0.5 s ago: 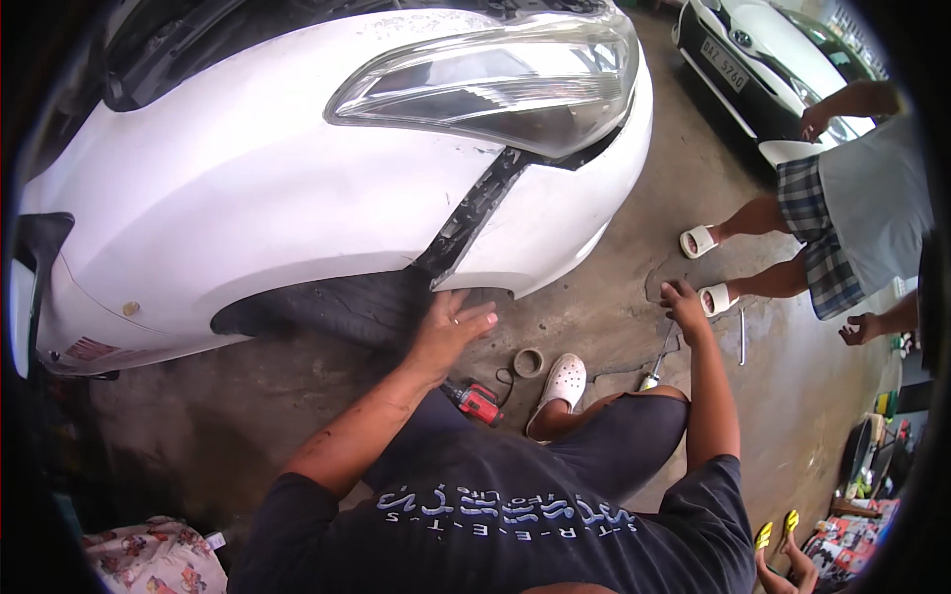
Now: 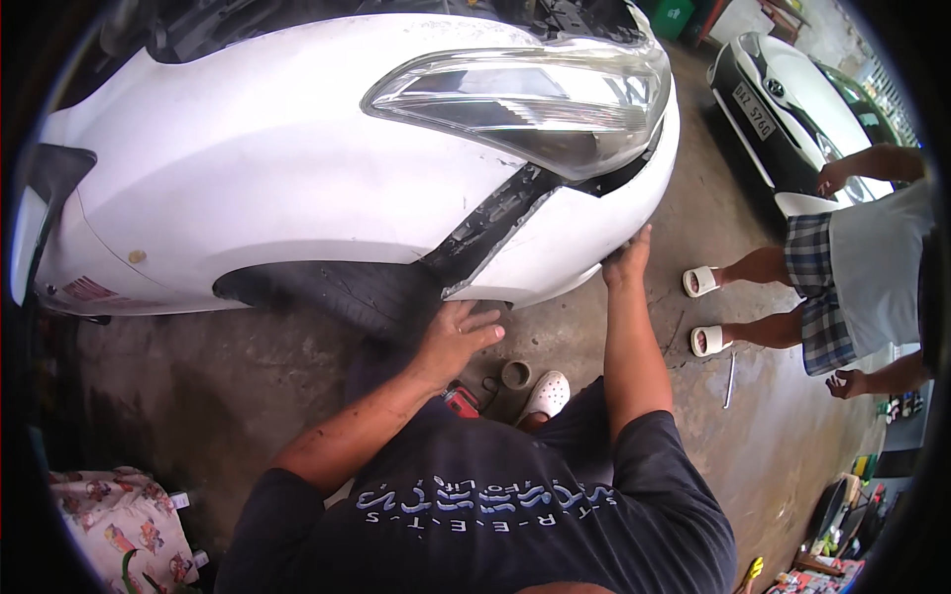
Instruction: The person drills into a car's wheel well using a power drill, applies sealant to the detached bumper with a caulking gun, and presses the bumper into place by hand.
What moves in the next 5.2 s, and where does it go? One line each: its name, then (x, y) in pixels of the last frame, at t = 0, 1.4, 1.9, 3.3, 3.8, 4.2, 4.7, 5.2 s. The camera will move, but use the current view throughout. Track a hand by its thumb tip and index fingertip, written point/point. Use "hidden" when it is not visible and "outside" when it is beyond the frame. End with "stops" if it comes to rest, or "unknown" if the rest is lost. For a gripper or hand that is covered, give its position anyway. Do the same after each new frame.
white front bumper: (565, 238) (541, 235) (537, 233) (626, 184) (519, 224) (515, 226) (519, 229) (539, 233)
left hand: (499, 329)/(481, 280) (465, 293)/(452, 267) (489, 341)/(479, 323) (609, 232)/(590, 222) (536, 298)/(524, 289) (523, 325)/(515, 316) (504, 374)/(532, 351) (464, 276)/(496, 217)
right hand: (648, 222)/(623, 215) (633, 217)/(612, 205) (639, 217)/(616, 199) (500, 261)/(528, 223) (519, 245)/(543, 188) (493, 245)/(546, 184) (475, 256)/(539, 185) (476, 252)/(535, 183)

